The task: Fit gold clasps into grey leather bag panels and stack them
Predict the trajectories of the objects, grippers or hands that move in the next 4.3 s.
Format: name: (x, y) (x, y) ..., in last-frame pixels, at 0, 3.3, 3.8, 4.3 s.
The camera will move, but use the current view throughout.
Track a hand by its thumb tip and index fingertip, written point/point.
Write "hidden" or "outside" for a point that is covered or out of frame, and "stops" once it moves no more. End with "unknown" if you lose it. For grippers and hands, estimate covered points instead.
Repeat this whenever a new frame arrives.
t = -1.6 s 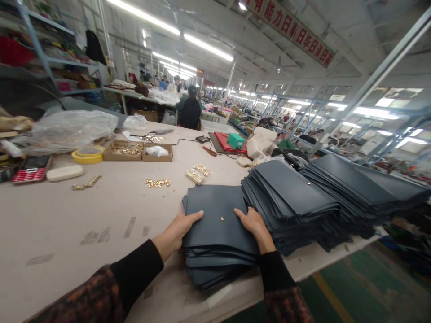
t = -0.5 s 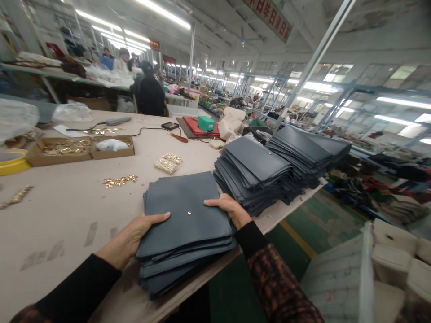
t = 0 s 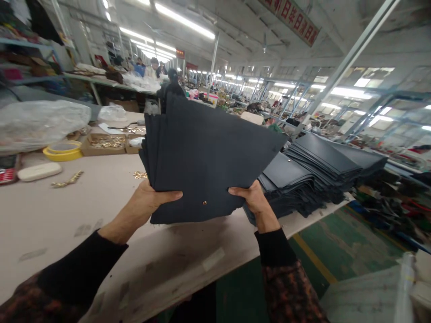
stack of grey leather panels: (205, 166) (174, 158) (233, 184) (285, 154)
left hand: (186, 195)/(179, 175) (130, 208)/(144, 190) unknown
right hand: (228, 192)/(231, 177) (226, 142)/(232, 128) (277, 181)/(274, 174) (315, 151)/(316, 151)

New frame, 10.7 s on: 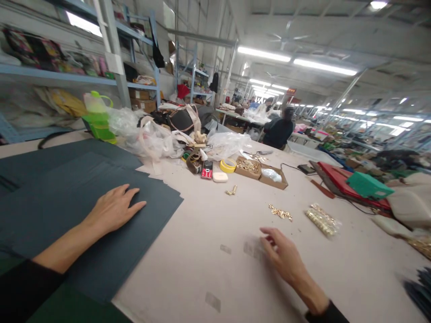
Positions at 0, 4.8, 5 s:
right hand: (264, 237)/(260, 231) (227, 196)/(228, 190) (233, 192)/(231, 192)

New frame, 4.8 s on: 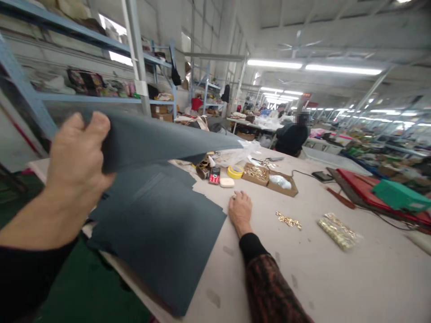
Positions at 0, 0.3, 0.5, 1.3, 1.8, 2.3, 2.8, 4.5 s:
grey leather panel: hidden (215, 220) (212, 243) (193, 301) (193, 301) (193, 301) (193, 301) (187, 313)
handful of gold clasps: hidden hidden hidden (239, 257) (237, 291) (217, 289) (219, 300) outside
right hand: (232, 200)/(234, 194) (238, 197)/(237, 197) (237, 200)/(237, 197) (245, 258)/(239, 248) (245, 317)/(241, 300) outside (228, 309)/(218, 304) (204, 292)/(199, 298)

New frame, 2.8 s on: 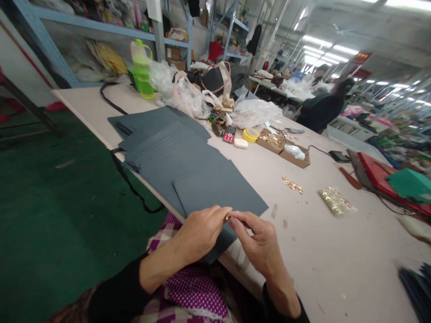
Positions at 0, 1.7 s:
grey leather panel: (217, 196) (207, 213)
handful of gold clasps: (226, 218) (172, 242)
left hand: (223, 220)/(232, 214) (192, 234)/(197, 236)
right hand: (235, 221)/(227, 218) (213, 213)/(209, 216)

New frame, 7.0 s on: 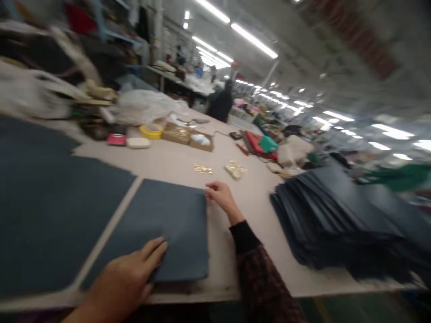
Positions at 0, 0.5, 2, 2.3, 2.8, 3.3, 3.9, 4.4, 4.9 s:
grey leather panel: (162, 229) (126, 239) (152, 244) (238, 227) (139, 257) stops
grey leather panel: (57, 224) (57, 224) (57, 224) (57, 224) (57, 224) (57, 224) (26, 285) (56, 277) (70, 266)
handful of gold clasps: hidden hidden (153, 267) (150, 279) (133, 273) outside outside outside hidden
gold clasp: hidden (144, 251) (157, 250) (241, 233) (247, 248) hidden hidden hidden hidden
left hand: (134, 287)/(163, 252) (138, 289)/(152, 267) (142, 280)/(156, 269) (153, 280)/(152, 292) (119, 287)/(131, 285) outside/(29, 312) outside outside outside/(17, 288)
right hand: (200, 192)/(197, 192) (160, 244)/(156, 251) (194, 231)/(197, 216) (259, 218)/(257, 212) (132, 282)/(133, 275) (25, 305)/(31, 302) (58, 270)/(47, 286) (8, 296)/(33, 288) (8, 291)/(45, 274)

